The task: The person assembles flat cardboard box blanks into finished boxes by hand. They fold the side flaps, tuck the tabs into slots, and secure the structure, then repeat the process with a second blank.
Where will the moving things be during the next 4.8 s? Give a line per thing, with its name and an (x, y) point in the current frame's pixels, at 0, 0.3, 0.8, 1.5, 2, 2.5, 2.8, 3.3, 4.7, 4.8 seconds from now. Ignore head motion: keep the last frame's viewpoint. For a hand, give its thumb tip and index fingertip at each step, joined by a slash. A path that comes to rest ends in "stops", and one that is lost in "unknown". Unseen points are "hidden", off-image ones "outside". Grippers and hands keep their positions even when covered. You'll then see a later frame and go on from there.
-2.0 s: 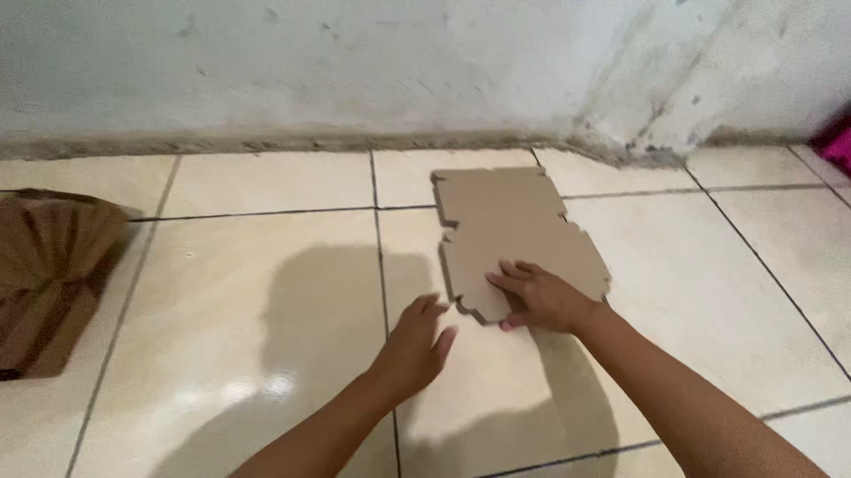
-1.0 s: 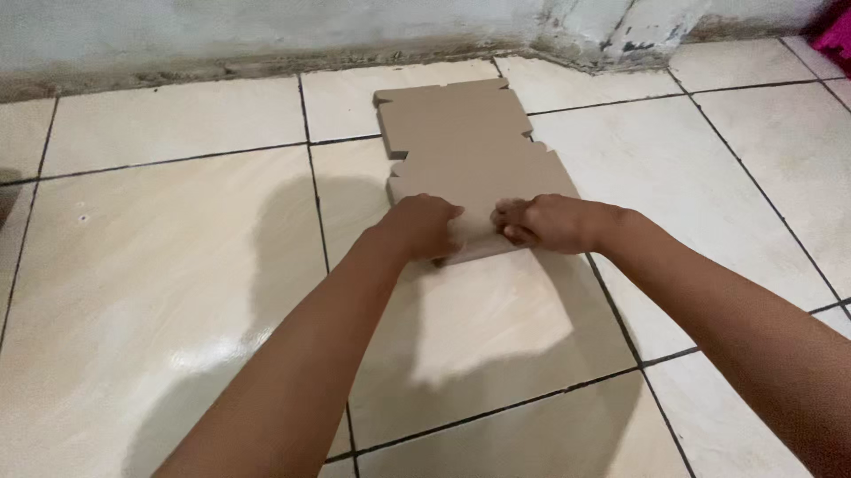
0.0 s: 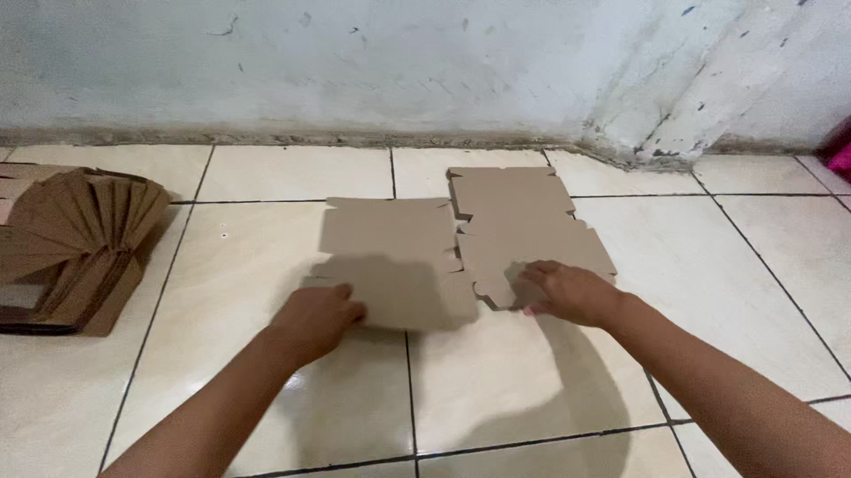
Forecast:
brown die-cut cardboard box blank: (391, 263) (339, 297) (320, 308) (315, 305) (322, 296) (313, 303) (313, 293) (320, 286) (307, 318) (312, 346)
left hand: (340, 319)/(355, 318) (315, 393)/(325, 352) (296, 421)/(317, 380) (316, 377)/(303, 355) (336, 381)/(335, 359) (314, 381)/(321, 378) (322, 362)/(323, 346) (335, 347)/(353, 298) (316, 401)/(294, 352) (330, 426)/(304, 371)
right hand: (528, 313)/(521, 273) (460, 313)/(458, 273) (370, 403)/(355, 377) (367, 370)/(382, 329) (381, 379)/(389, 356) (367, 367)/(362, 355) (359, 351)/(365, 328) (357, 353)/(364, 315) (396, 390)/(375, 350) (401, 372)/(396, 368)

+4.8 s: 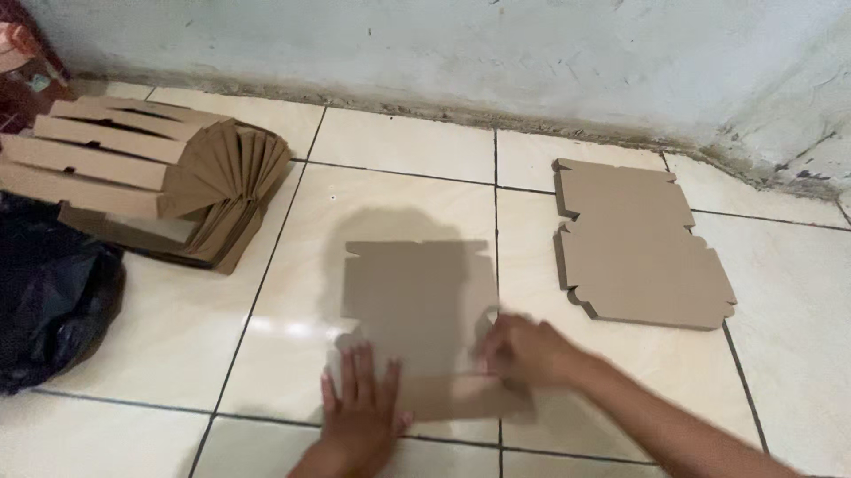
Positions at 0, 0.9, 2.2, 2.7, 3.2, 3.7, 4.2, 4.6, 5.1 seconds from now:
brown die-cut cardboard box blank: (420, 329) (452, 361) (458, 372) (465, 375) (472, 380) (472, 344) (463, 336) (453, 344) (448, 339)
left hand: (416, 406)/(397, 348) (447, 359)/(429, 292) (450, 360)/(454, 276) (459, 366)/(448, 276) (468, 372)/(422, 276) (471, 385)/(466, 343) (481, 361)/(467, 334) (439, 416)/(434, 405) (453, 322)/(446, 286)
right hand: (493, 371)/(485, 365) (460, 287)/(457, 265) (476, 322)/(462, 290) (497, 329)/(491, 293) (497, 326)/(516, 290) (492, 262)/(492, 257) (479, 332)/(470, 309) (475, 365)/(456, 330) (476, 342)/(460, 326)

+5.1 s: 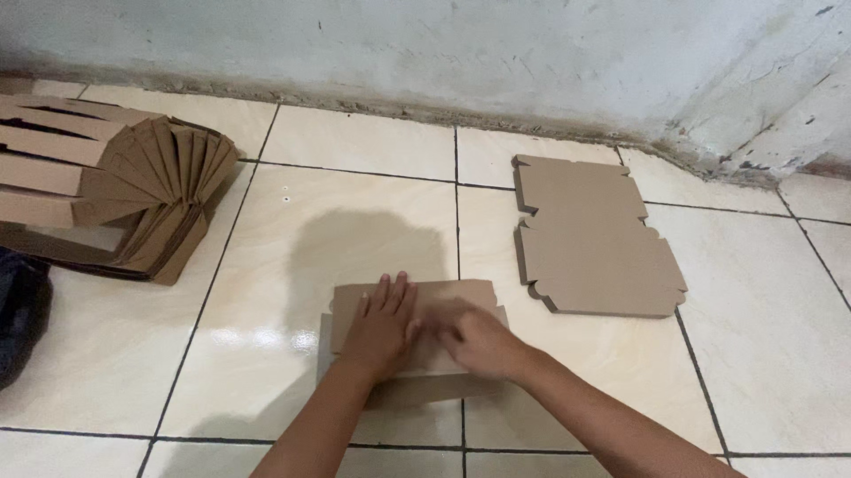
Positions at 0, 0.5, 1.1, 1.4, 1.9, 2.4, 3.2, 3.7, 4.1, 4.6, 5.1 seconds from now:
brown die-cut cardboard box blank: (415, 337) (414, 334) (418, 339) (409, 347) (404, 333) (397, 341) (413, 340) (412, 360) (413, 359) (413, 364) (393, 365)
left hand: (419, 319)/(411, 283) (418, 332)/(396, 283) (415, 365)/(406, 335) (423, 416)/(415, 371) (437, 377)/(419, 333) (435, 377)/(424, 348) (423, 372)/(417, 344) (398, 396)/(402, 369) (412, 329)/(394, 292) (407, 337)/(386, 292) (343, 308)/(330, 283)
right hand: (443, 338)/(426, 322) (427, 320)/(426, 289) (449, 389)/(432, 311) (437, 322)/(420, 294) (450, 298)/(434, 285) (443, 408)/(402, 367) (401, 302)/(407, 297) (400, 338)/(390, 297) (403, 338)/(395, 306) (453, 336)/(447, 309) (419, 454)/(397, 347)

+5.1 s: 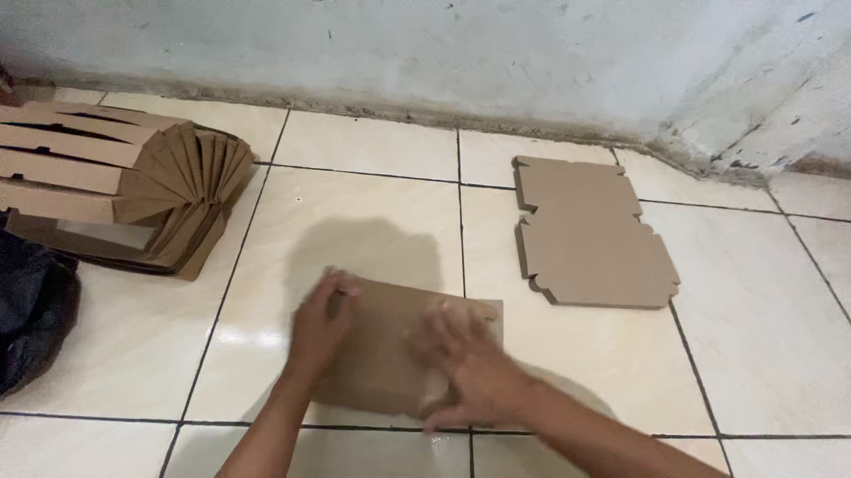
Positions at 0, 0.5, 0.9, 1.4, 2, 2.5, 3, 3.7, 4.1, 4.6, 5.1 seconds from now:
brown die-cut cardboard box blank: (402, 351) (419, 296) (447, 322) (471, 360) (468, 368) (477, 342) (471, 341) stops
left hand: (354, 297)/(342, 275) (332, 273)/(318, 287) (369, 323)/(367, 305) (399, 344)/(394, 329) (382, 312)/(386, 313) (374, 292)/(380, 303) (363, 302)/(360, 273) (362, 301)/(366, 282) (363, 326)/(351, 291) (366, 325)/(360, 290) (366, 327)/(345, 293)
right hand: (426, 431)/(405, 332) (449, 326)/(438, 284) (539, 313)/(539, 257) (420, 308)/(422, 273) (397, 278)/(402, 267) (396, 309)/(387, 298) (388, 314)/(399, 262) (390, 314)/(377, 293) (386, 315)/(385, 274) (386, 316)/(374, 282) (385, 316)/(371, 293)

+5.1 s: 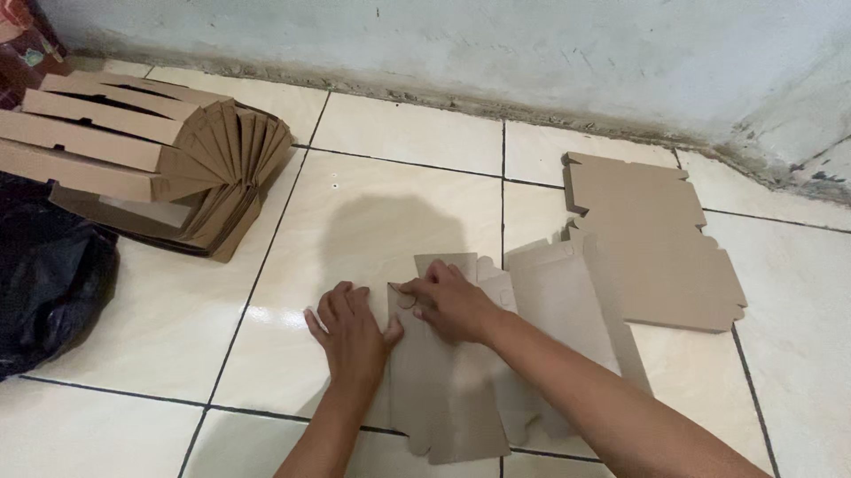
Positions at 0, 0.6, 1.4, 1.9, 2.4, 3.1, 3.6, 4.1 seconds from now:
brown die-cut cardboard box blank: (505, 348) (510, 350) (494, 359) (503, 365) (496, 363) (441, 371) stops
left hand: (395, 323)/(376, 287) (398, 321)/(397, 287) (427, 317)/(414, 283) (424, 325)/(432, 281) (466, 333)/(429, 279) (452, 330)/(435, 281) (448, 315)/(449, 281) (466, 328)/(467, 293)
right hand: (417, 314)/(403, 288) (433, 319)/(422, 292) (449, 272)/(450, 263) (477, 331)/(452, 286) (494, 310)/(471, 273) (482, 291)/(471, 285) (489, 316)/(469, 292) (502, 311)/(511, 282)

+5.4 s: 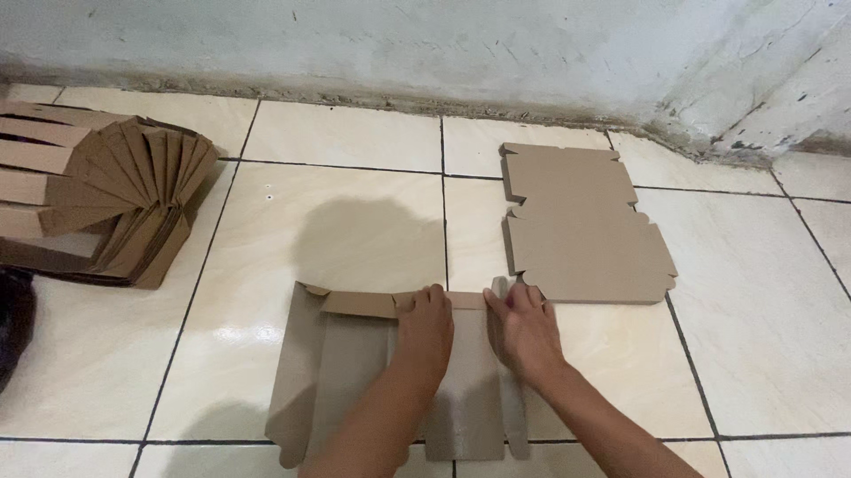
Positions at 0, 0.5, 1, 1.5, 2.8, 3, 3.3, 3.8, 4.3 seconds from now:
brown die-cut cardboard box blank: (402, 378) (399, 395) (396, 395) (404, 386) (453, 315) (456, 315) (455, 316) (457, 310) (449, 327)
left hand: (431, 343)/(438, 307) (429, 353)/(434, 331) (435, 354)/(440, 333) (448, 333)/(437, 299) (353, 328)/(337, 284) (354, 324)/(337, 282) (354, 328)/(340, 281) (354, 317)/(343, 299) (342, 321)/(339, 295)
right hand: (498, 320)/(491, 293) (470, 296)/(470, 271) (482, 310)/(469, 288) (496, 303)/(487, 291) (346, 272)/(341, 260) (349, 282)/(341, 279) (362, 295)/(350, 292) (400, 273)/(395, 260) (394, 276)/(383, 255)

